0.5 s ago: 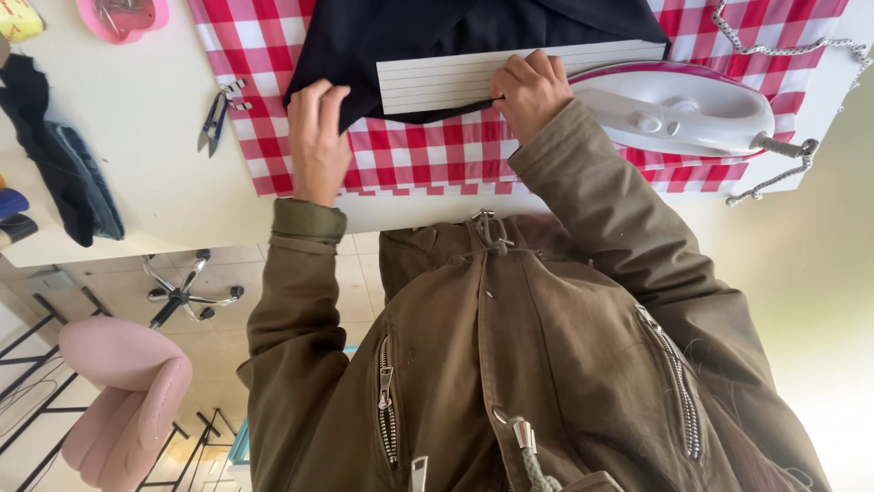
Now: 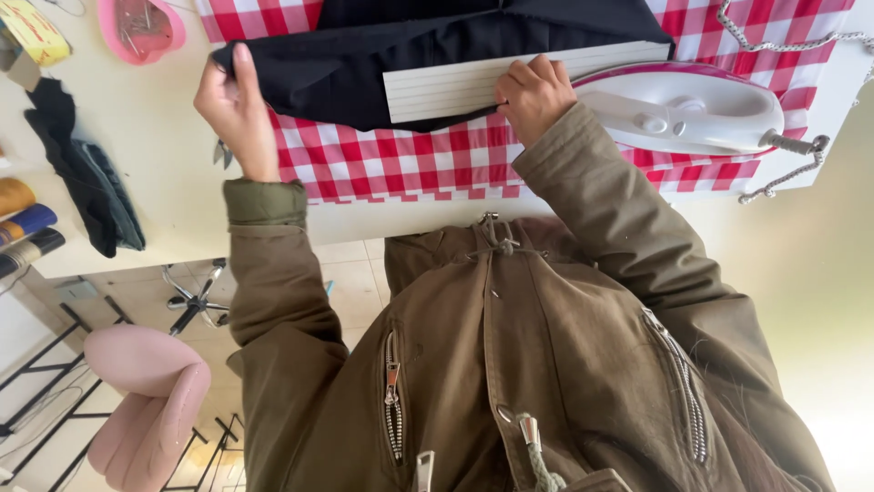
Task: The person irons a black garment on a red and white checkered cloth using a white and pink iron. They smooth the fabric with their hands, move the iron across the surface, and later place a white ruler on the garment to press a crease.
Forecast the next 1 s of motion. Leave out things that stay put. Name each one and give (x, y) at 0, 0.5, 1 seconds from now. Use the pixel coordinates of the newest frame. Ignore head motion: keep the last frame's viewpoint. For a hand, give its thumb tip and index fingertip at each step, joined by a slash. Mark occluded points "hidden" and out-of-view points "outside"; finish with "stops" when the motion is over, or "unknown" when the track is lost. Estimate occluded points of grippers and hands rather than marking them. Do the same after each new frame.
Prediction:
black garment: (437, 44) (458, 43) (456, 44)
left hand: (250, 51)/(248, 58) (428, 136)/(442, 119) (445, 118)/(440, 112)

